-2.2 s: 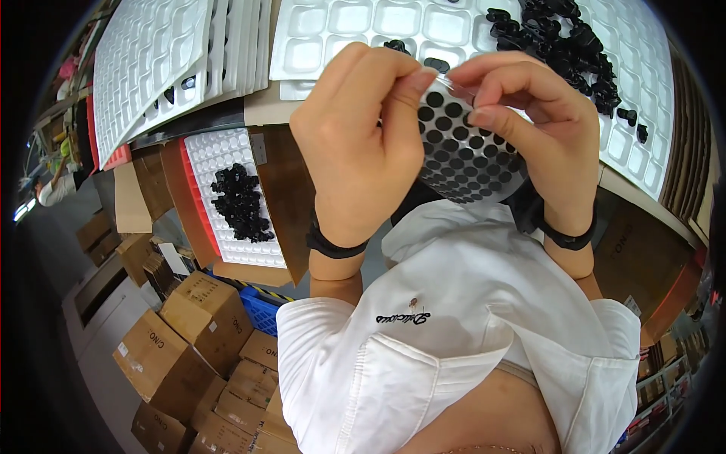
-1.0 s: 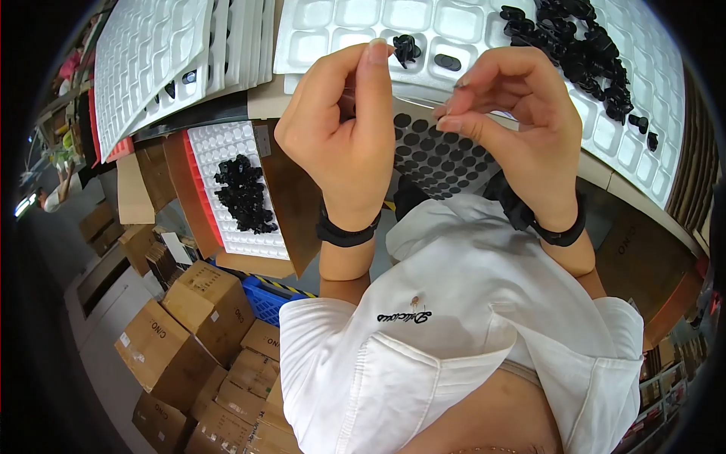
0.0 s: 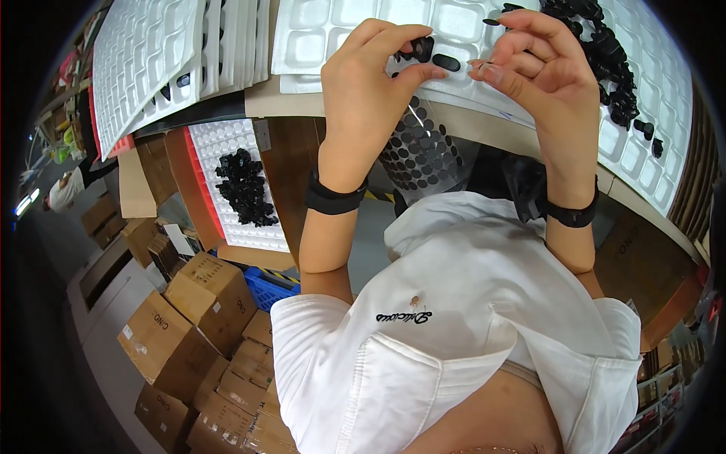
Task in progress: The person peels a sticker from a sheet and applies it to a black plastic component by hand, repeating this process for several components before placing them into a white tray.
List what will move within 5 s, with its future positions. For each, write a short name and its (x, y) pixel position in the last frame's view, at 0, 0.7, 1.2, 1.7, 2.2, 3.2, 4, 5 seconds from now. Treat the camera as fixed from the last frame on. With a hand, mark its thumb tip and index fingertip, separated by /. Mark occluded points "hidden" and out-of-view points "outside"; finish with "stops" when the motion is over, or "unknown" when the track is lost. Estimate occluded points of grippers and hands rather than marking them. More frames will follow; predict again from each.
clear sheet of black dot stickers: (417, 150) (417, 154) (418, 186) (426, 213) (434, 216) (450, 199) (399, 161) (420, 167)
black plastic clip: (420, 49) (406, 36) (446, 82) (464, 95) (467, 101) (482, 105) hidden hidden
black plastic clip: hidden hidden (407, 45) (407, 45) (407, 45) (407, 45) (406, 47) (422, 63)
round black sticker: (474, 62) (478, 72) (475, 87) (471, 106) (478, 108) hidden hidden hidden
round black sticker: (491, 22) (489, 30) (536, 53) (592, 93) (570, 125) (573, 84) hidden (465, 71)
left hand: (429, 70)/(423, 36) (407, 60)/(399, 37) (428, 91)/(430, 68) (418, 117)/(423, 85) (422, 118)/(429, 91) (443, 112)/(456, 85) (408, 50)/(401, 29) (429, 72)/(409, 62)
right hand: (487, 72)/(500, 24) (510, 106)/(537, 39) (462, 82)/outside (493, 95)/(562, 59) (502, 116)/(574, 104) (507, 103)/(555, 20) (551, 69)/(563, 50) (512, 102)/(520, 94)

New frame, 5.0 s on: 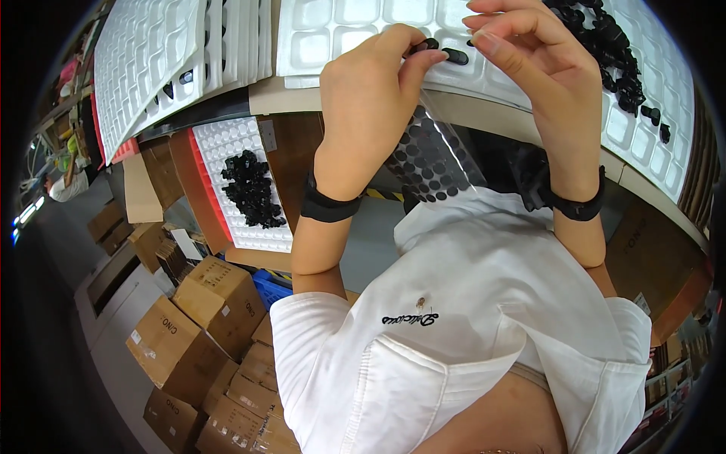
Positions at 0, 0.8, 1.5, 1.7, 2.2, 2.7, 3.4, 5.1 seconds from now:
clear sheet of black dot stickers: (429, 153) (448, 192) (448, 192) (449, 184) (442, 157) (428, 148) (396, 150) (392, 162)
black plastic clip: (425, 47) (476, 80) (471, 73) (487, 47) hidden hidden hidden hidden
round black sticker: (471, 43) (483, 77) hidden hidden hidden hidden hidden hidden
left hand: (433, 55)/(412, 45) (442, 90)/(446, 66) (447, 82)/(448, 53) (457, 67)/(458, 39) (386, 21)/(371, 12) (340, 13)/(321, 13) unknown
right hand: (522, 73)/(529, 64) (491, 79)/(498, 69) (493, 57)/(488, 16) (499, 38)/outside (507, 113)/(511, 74) (460, 139)/(468, 120) (448, 150)/(450, 96) (490, 83)/(502, 27)

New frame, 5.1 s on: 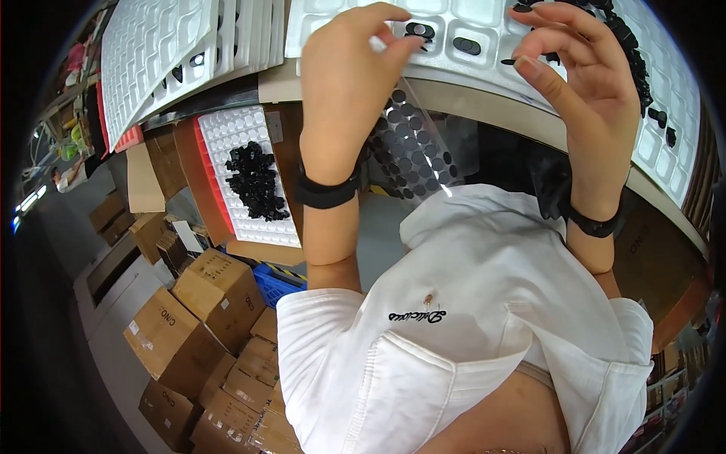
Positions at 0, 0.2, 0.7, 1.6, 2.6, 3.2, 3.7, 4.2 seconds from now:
clear sheet of black dot stickers: (411, 145) (407, 138) (411, 128) (418, 150) (479, 185) (480, 183) (492, 166) (546, 139)
black plastic clip: (420, 32) (416, 31) (420, 28) (435, 38) (531, 65) (531, 64) (538, 47) (610, 26)
round black sticker: (508, 61) (500, 56) (485, 42) (481, 47) (532, 69) (535, 57) (537, 48) (604, 28)
round black sticker: (522, 8) (510, 11) (489, 10) (479, 12) (643, 52) (621, 74) hidden hidden
left hand: (414, 40)/(406, 18) (419, 36)/(417, 16) (417, 41)/(416, 27) (439, 56)/(440, 29) (546, 93)/(531, 32) (537, 81)/(532, 22) (516, 69)/(518, 12) (568, 42)/outside
right hand: (517, 67)/(528, 15) (519, 59)/(523, 9) (501, 49)/(503, 6) (484, 47)/(489, 9) (550, 50)/(610, 27) (536, 57)/(610, 35) (543, 26)/outside (594, 12)/outside

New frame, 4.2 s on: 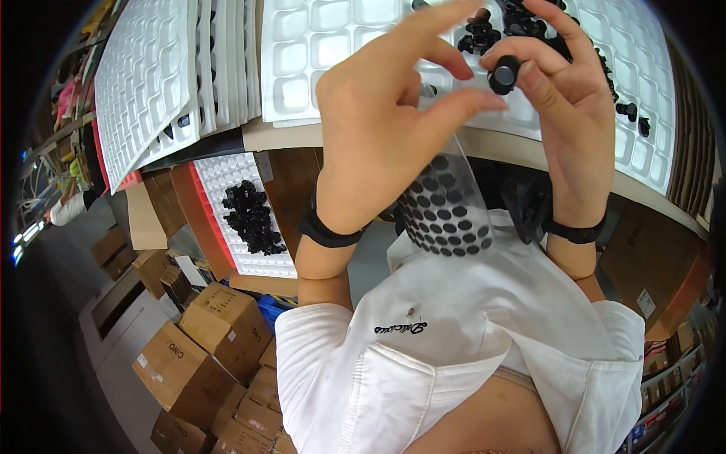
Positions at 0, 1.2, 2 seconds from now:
clear sheet of black dot stickers: (445, 199) (433, 221) (434, 227)
left hand: (471, 99)/(468, 43) (473, 136)/(469, 92) (479, 135)/(483, 96)
right hand: (479, 72)/(497, 19) (504, 111)/(502, 104) (525, 72)/(510, 41)

